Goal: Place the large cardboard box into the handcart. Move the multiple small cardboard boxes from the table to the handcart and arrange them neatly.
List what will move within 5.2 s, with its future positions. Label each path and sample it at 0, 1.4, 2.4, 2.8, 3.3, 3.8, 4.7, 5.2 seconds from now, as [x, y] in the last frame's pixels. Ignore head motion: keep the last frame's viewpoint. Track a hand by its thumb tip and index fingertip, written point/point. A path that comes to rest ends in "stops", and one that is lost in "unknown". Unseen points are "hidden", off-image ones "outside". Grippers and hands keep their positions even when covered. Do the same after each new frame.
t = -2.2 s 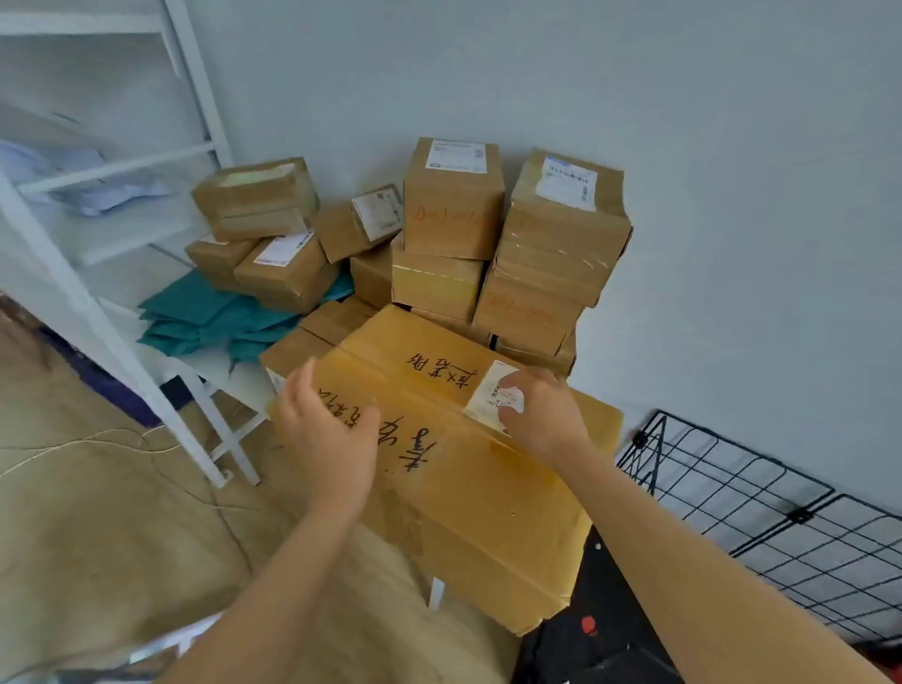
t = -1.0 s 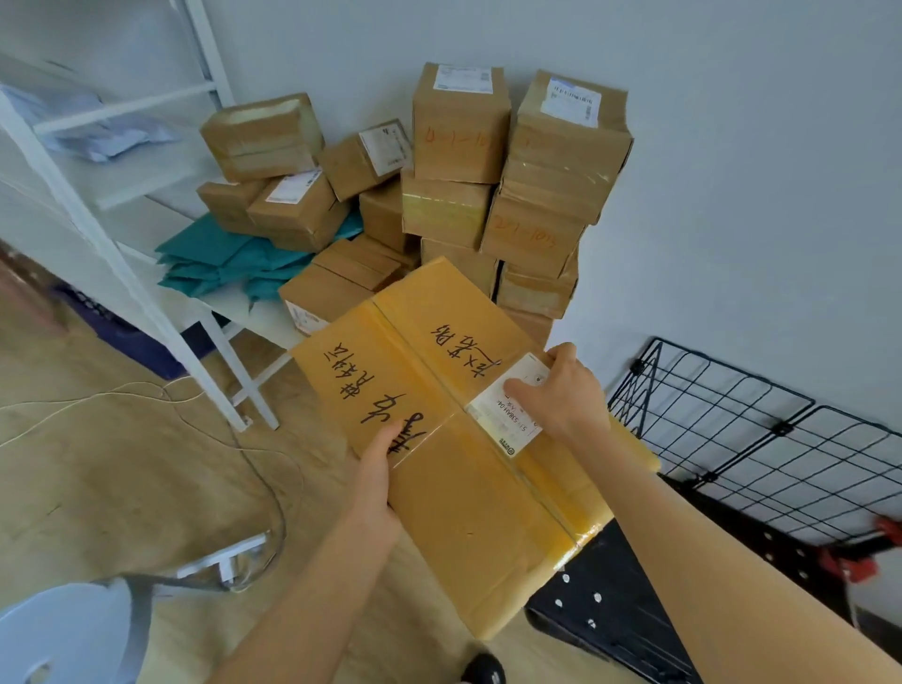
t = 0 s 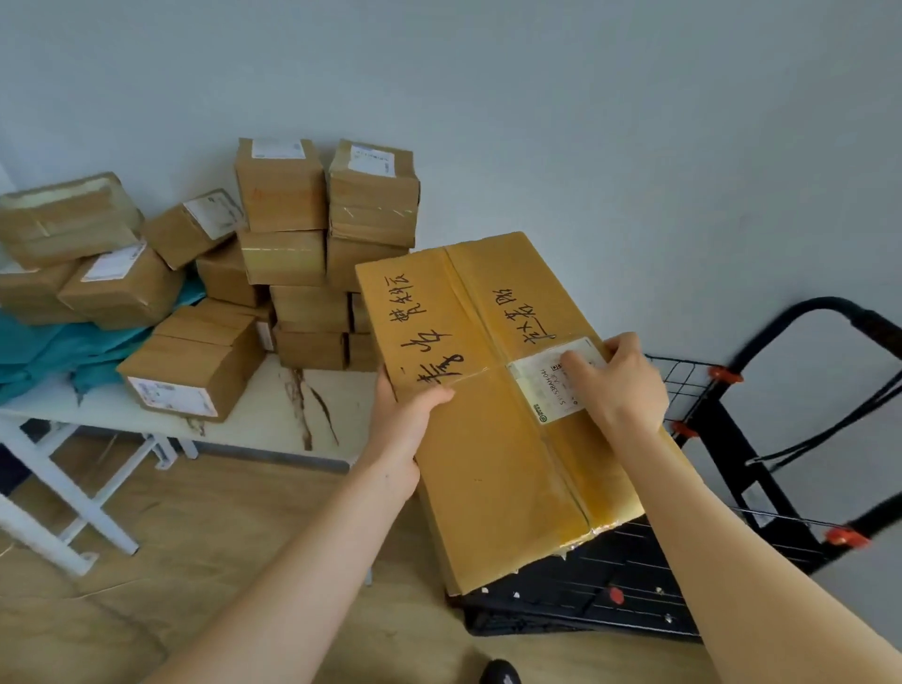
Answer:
large yellow cardboard box with handwriting: [507, 409] [605, 387] [541, 462] [525, 473] stops
left hand: [449, 387]/[412, 353] [570, 341]/[553, 348] [521, 419]/[502, 421] [529, 452]/[516, 449] [548, 420]/[542, 416] [542, 329]/[538, 319] [369, 148]/[377, 128] [362, 140]/[357, 122]
right hand: [573, 350]/[600, 349] [666, 347]/[671, 358] [593, 436]/[593, 439] [565, 462]/[566, 459] [577, 442]/[570, 436] [562, 347]/[549, 343] [420, 160]/[421, 182] [402, 165]/[405, 197]

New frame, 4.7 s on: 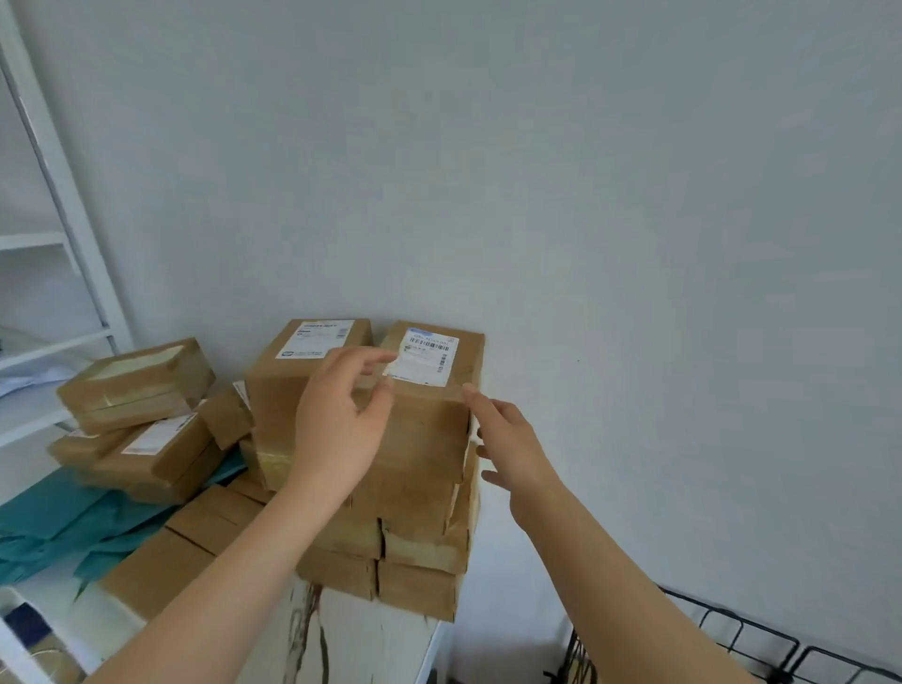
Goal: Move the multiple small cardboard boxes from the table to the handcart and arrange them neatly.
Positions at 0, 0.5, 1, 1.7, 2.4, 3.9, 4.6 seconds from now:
small creased box with white and blue label: [426, 395] [417, 396] [435, 371] [606, 449] outside outside outside
left hand: [387, 376]/[400, 351] [391, 352]/[392, 326] [394, 326]/[378, 301] [574, 450]/[555, 414] outside/[849, 647] outside outside
right hand: [465, 385]/[475, 398] [445, 382]/[452, 416] [470, 370]/[472, 394] [653, 525]/[640, 496] outside outside outside

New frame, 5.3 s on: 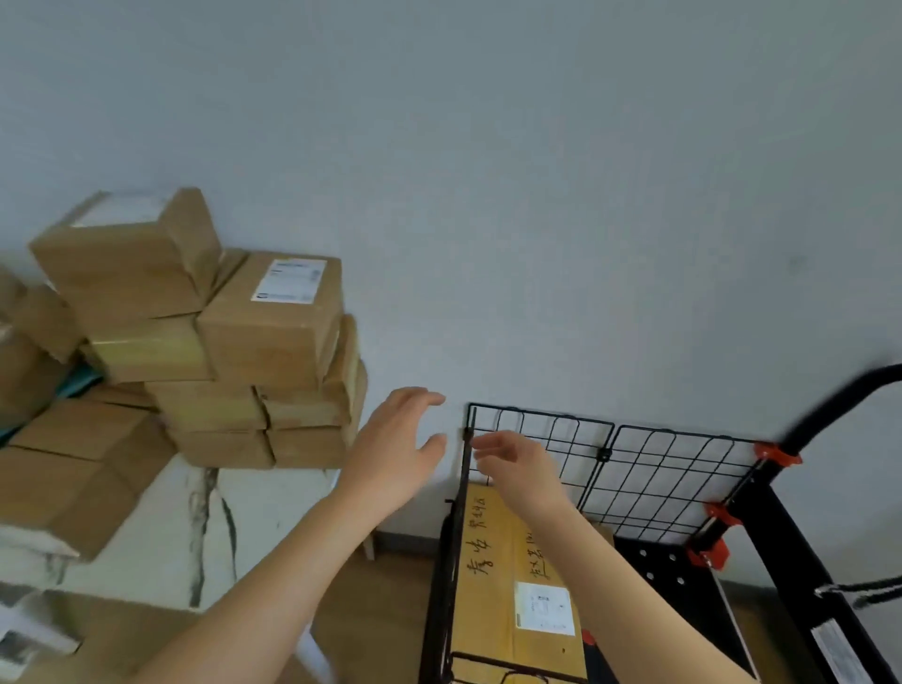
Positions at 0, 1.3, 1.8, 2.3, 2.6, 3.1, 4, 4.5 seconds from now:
small box with yellow-logo label and red writing: [275, 317] [275, 317] [275, 311] [296, 305] [308, 280] [386, 303] [663, 492] [662, 613]
left hand: [443, 425]/[447, 388] [253, 282]/[254, 255] [273, 302]/[282, 283] [266, 293]/[244, 259] [278, 263]/[250, 229] [356, 291]/[334, 251] [648, 468]/[617, 447] [654, 583]/[626, 572]
right hand: [483, 457]/[466, 439] [299, 294]/[322, 297] [307, 303]/[297, 311] [310, 293]/[318, 308] [333, 277]/[343, 290] [414, 320]/[430, 322] [696, 489]/[693, 499] [684, 600]/[685, 603]

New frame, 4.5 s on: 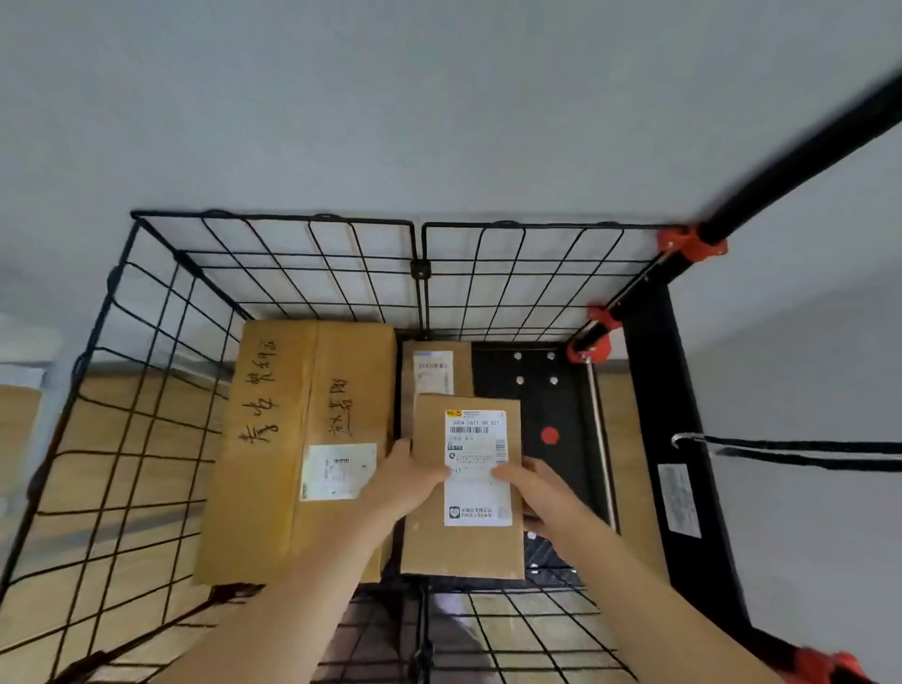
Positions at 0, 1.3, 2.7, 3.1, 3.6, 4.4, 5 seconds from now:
small box with yellow-logo label and red writing: [465, 485] [441, 508] stops
left hand: [447, 465]/[426, 441] [418, 491]/[400, 484] [46, 414]/[74, 339] unknown
right hand: [492, 473]/[504, 461] [458, 504]/[462, 497] [178, 443]/[158, 424] outside unknown

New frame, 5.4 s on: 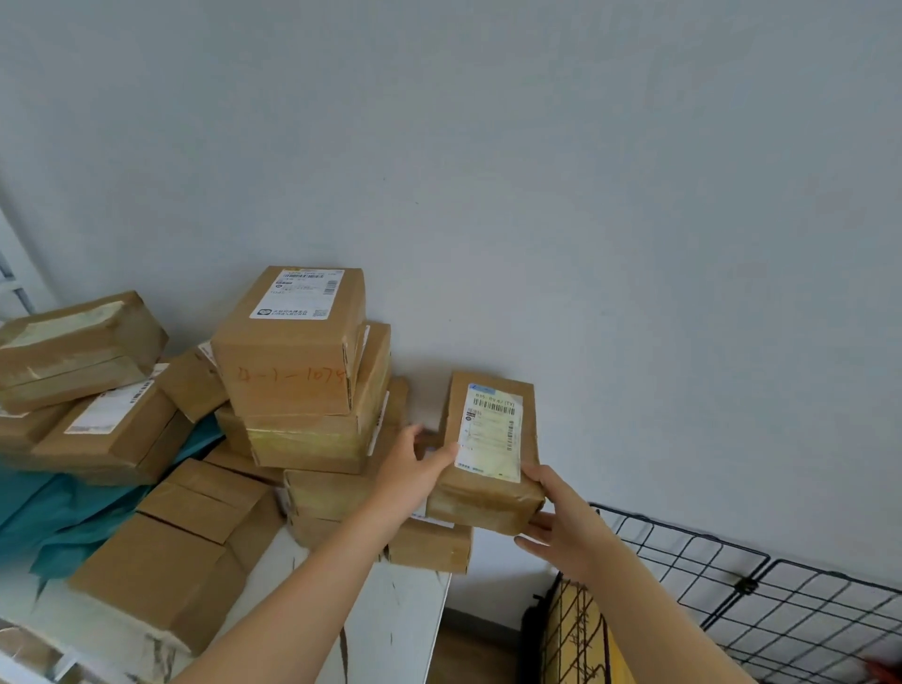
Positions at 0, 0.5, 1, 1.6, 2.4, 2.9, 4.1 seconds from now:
small taped box with yellowish label: [488, 448] [554, 564] [678, 636] [857, 662] outside outside outside
left hand: [460, 439]/[428, 414] [534, 572]/[510, 539] [658, 652]/[628, 597] [875, 681]/[820, 620] outside outside outside/[802, 677]
right hand: [517, 471]/[513, 480] [588, 635]/[579, 626] outside outside outside outside outside

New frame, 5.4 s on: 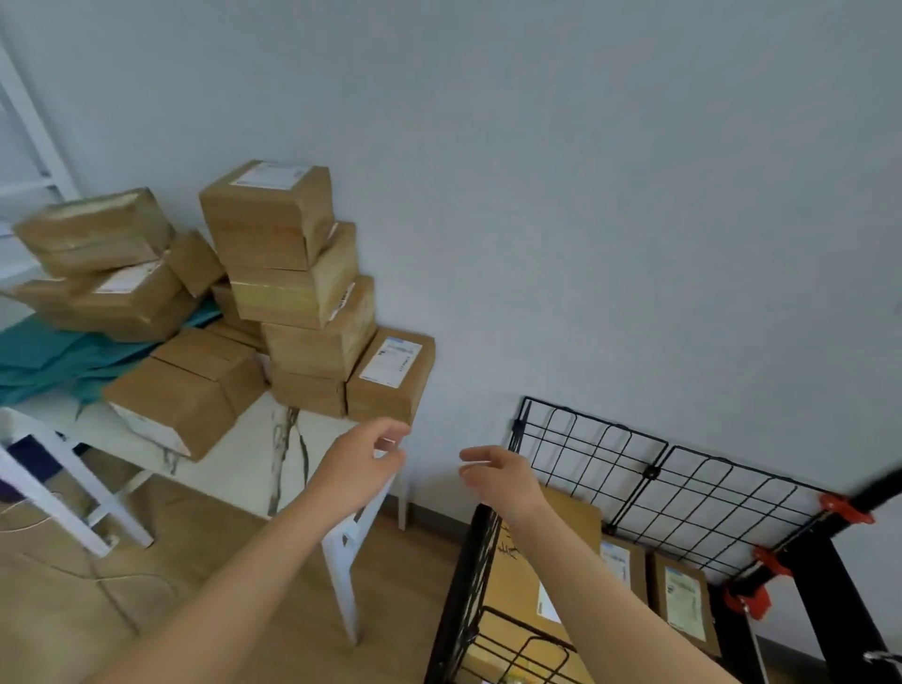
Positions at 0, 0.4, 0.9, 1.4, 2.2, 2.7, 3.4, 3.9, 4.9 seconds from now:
small brown box with white and blue label: [390, 374] [390, 374] [390, 374] [395, 373] [423, 381] [433, 418] [602, 460] [753, 555] outside
left hand: [401, 446]/[414, 425] [361, 409]/[372, 381] [390, 356]/[401, 330] [393, 358]/[398, 336] [406, 351]/[387, 350] [413, 396]/[401, 394] [595, 457]/[573, 427] [777, 539]/[737, 523] outside
right hand: [466, 470]/[457, 454] [435, 440]/[427, 426] [416, 381]/[428, 386] [394, 382]/[407, 397] [426, 388]/[436, 397] [429, 445]/[442, 446] [628, 479]/[623, 476] [794, 564]/[786, 559] outside

